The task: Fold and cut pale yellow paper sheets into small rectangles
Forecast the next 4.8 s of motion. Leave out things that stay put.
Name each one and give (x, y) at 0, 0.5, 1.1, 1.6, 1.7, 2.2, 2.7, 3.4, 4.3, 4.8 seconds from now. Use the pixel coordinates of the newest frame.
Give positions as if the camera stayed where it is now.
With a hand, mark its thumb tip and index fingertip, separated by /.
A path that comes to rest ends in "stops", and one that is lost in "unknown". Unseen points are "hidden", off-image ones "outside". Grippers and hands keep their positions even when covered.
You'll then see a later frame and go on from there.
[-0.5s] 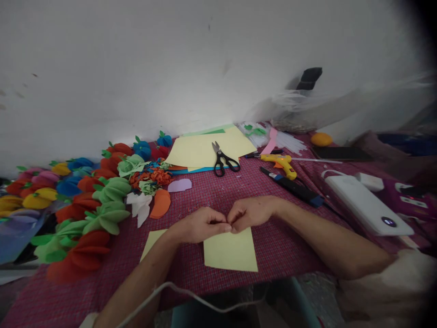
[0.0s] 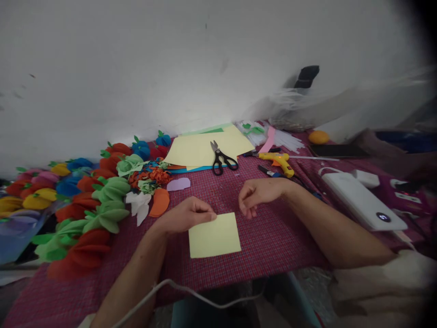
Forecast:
pale yellow paper sheet: (214, 236) (225, 244) (268, 274) (273, 298) (272, 297) (271, 313) (269, 301) (262, 257) (249, 221) (253, 224)
left hand: (218, 217)/(215, 230) (228, 224)/(221, 235) (227, 241)/(228, 226) (268, 278)/(259, 284) (268, 278)/(259, 286) (270, 289)/(259, 302) (266, 275)/(253, 283) (236, 214)/(228, 227) (243, 222)/(259, 210) (257, 251)/(258, 220)
right hand: (241, 212)/(244, 219) (232, 228)/(235, 230) (274, 261)/(277, 265) (289, 281)/(287, 283) (292, 284)/(282, 281) (294, 293)/(295, 300) (284, 283)/(271, 273) (273, 244)/(276, 251) (281, 239)/(265, 231) (300, 200)/(294, 185)

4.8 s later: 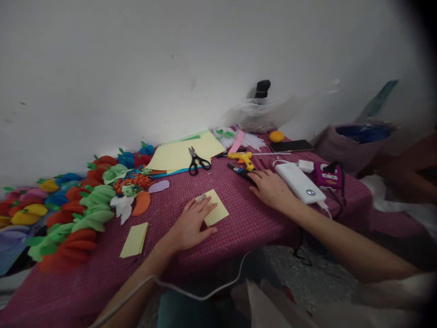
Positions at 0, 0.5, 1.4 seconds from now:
black and blue utility knife: (249, 178) (247, 183) (264, 224)
right hand: (251, 186)/(248, 176) (253, 190)/(246, 177) (278, 233)/(254, 215)

